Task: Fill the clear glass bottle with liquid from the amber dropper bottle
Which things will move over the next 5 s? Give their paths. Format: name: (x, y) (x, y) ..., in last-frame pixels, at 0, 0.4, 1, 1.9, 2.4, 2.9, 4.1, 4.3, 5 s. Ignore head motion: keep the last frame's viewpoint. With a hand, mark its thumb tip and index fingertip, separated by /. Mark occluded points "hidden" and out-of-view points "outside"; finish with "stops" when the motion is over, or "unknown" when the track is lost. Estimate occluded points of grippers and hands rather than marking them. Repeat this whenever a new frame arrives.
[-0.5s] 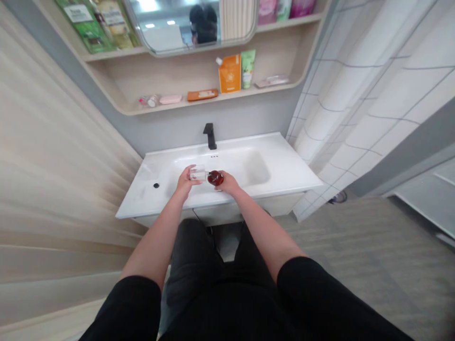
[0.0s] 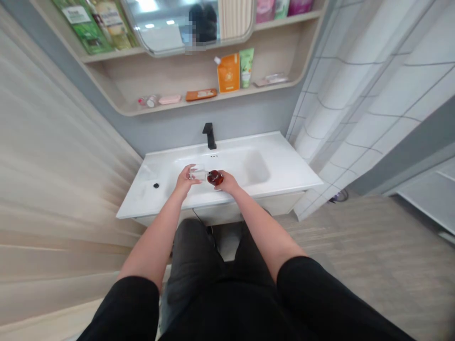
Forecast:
clear glass bottle: (198, 174) (198, 173) (199, 171) (201, 166) (202, 165) (204, 163) (209, 159) stops
left hand: (201, 181)/(195, 166) (201, 181)/(196, 165) (202, 180)/(197, 163) (203, 176)/(201, 157) (203, 175)/(203, 156) (204, 173)/(205, 155) (206, 169)/(212, 151) (207, 169)/(213, 152) (208, 168)/(216, 152)

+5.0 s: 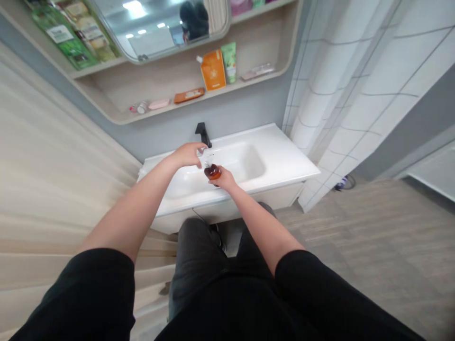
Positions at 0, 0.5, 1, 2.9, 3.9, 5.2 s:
clear glass bottle: (205, 157) (205, 157) (205, 157) (194, 178) (206, 182) (207, 182)
amber bottle: (213, 172) (213, 173) (214, 172) (275, 151) stops
white pump head: hidden hidden hidden (138, 203) (138, 203) (198, 178)
left hand: (201, 167)/(208, 151) (201, 167)/(209, 151) (201, 167)/(209, 150) (198, 182)/(189, 177) (162, 189)/(161, 187) (201, 180)/(201, 175)
right hand: (209, 182)/(213, 170) (209, 183)/(213, 170) (209, 182)/(213, 170) (273, 151)/(287, 140) (204, 186)/(210, 175) (203, 190)/(206, 176)

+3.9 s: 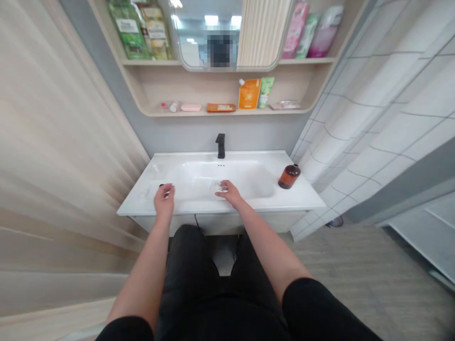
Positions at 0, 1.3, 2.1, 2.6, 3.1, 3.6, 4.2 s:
white pump head: (146, 195) (214, 184) stops
left hand: (173, 187)/(171, 185) (214, 187)/(215, 181) (214, 183)/(215, 176) (215, 182)/(217, 175) (213, 182)/(218, 176) (213, 183)/(219, 176) (217, 184)/(215, 176)

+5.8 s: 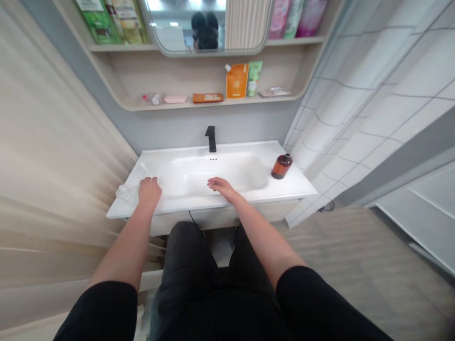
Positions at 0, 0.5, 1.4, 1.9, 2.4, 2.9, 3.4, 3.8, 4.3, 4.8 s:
amber bottle: (282, 167) (282, 167) (278, 165) (234, 205) (231, 219) (229, 227) (226, 228) (210, 216) (142, 193) (141, 194)
small black cap: hidden (186, 185) (187, 185) (227, 189) (225, 212) (228, 224) (223, 223) (207, 208) (136, 186) (132, 185)
white pump head: (119, 190) (119, 190) (119, 190) (119, 190) (119, 190) (119, 190) (119, 190) (119, 190) (114, 191) (108, 191)
left hand: (156, 186)/(158, 181) (191, 184)/(191, 184) (194, 186)/(191, 185) (226, 192)/(224, 188) (230, 214)/(226, 209) (226, 222)/(226, 204) (230, 226)/(226, 205) (217, 228)/(210, 202) (150, 192)/(137, 184) (117, 192)/(111, 184)
right hand: (208, 186)/(208, 183) (217, 182)/(218, 179) (269, 167)/(276, 162) (224, 213)/(230, 194) (217, 231)/(224, 208) (216, 244)/(221, 213) (214, 248)/(218, 214) (202, 233)/(213, 199) (233, 202)/(235, 197) (251, 197)/(250, 190)

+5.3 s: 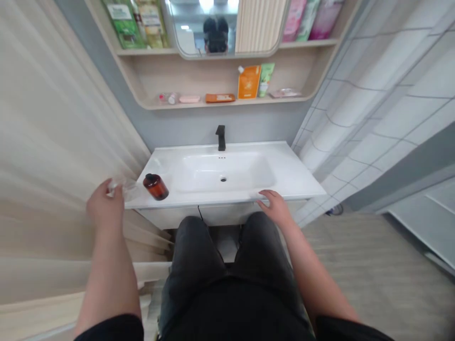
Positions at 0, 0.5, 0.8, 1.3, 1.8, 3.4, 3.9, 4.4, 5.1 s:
clear glass bottle: (129, 189) (225, 213) (228, 221) (229, 217) (231, 220) (289, 176) (291, 169) stops
amber bottle: (156, 187) (156, 187) (156, 187) (156, 187) (156, 187) (156, 187) (156, 187) (156, 187) (189, 199)
small black cap: (149, 178) (149, 178) (149, 178) (149, 178) (149, 178) (149, 178) (149, 178) (149, 178) (183, 189)
white pump head: (112, 188) (218, 208) (217, 209) (225, 211) (225, 212) hidden (137, 191) stops
left hand: (122, 186)/(113, 180) (222, 210)/(223, 197) (230, 213)/(225, 200) (228, 221)/(225, 197) (229, 222)/(227, 201) unknown
right hand: (258, 200)/(256, 193) (217, 229)/(219, 203) (220, 233)/(221, 209) (223, 234)/(224, 208) (224, 237)/(224, 209) (281, 177)/(296, 174) (283, 171)/(298, 168) (286, 167)/(307, 165) (230, 218)/(231, 199)

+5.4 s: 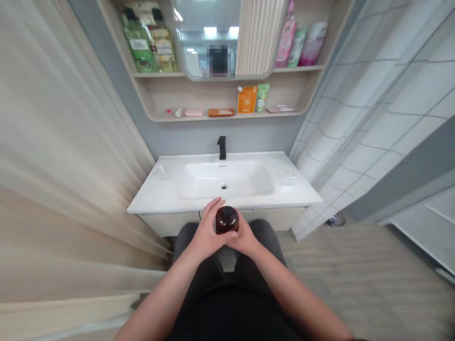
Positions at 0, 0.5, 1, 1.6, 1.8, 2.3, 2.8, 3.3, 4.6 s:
clear glass bottle: (289, 180) (289, 180) (289, 180) (289, 180) (289, 180) (289, 180) (289, 180) (289, 180) (255, 170)
amber bottle: (227, 221) (233, 230) (231, 233) (233, 232) (231, 232) (239, 223) (240, 210) (230, 204) (203, 176)
small black cap: (227, 214) (231, 223) (228, 226) (227, 224) (218, 218) (166, 199) (163, 195) stops
left hand: (233, 228)/(225, 203) (236, 225)/(234, 217) (235, 230)/(231, 213) (235, 222)/(231, 222) (227, 214)/(223, 216) (172, 198)/(169, 197) (165, 197)/(161, 193) (223, 207)/(218, 188) (210, 179)/(202, 172)
right hand: (216, 238)/(222, 209) (226, 249)/(227, 220) (226, 253)/(226, 221) (226, 251)/(227, 222) (226, 250)/(227, 222) (232, 236)/(236, 212) (233, 220)/(238, 200) (222, 215)/(228, 195) (251, 175)/(258, 165)

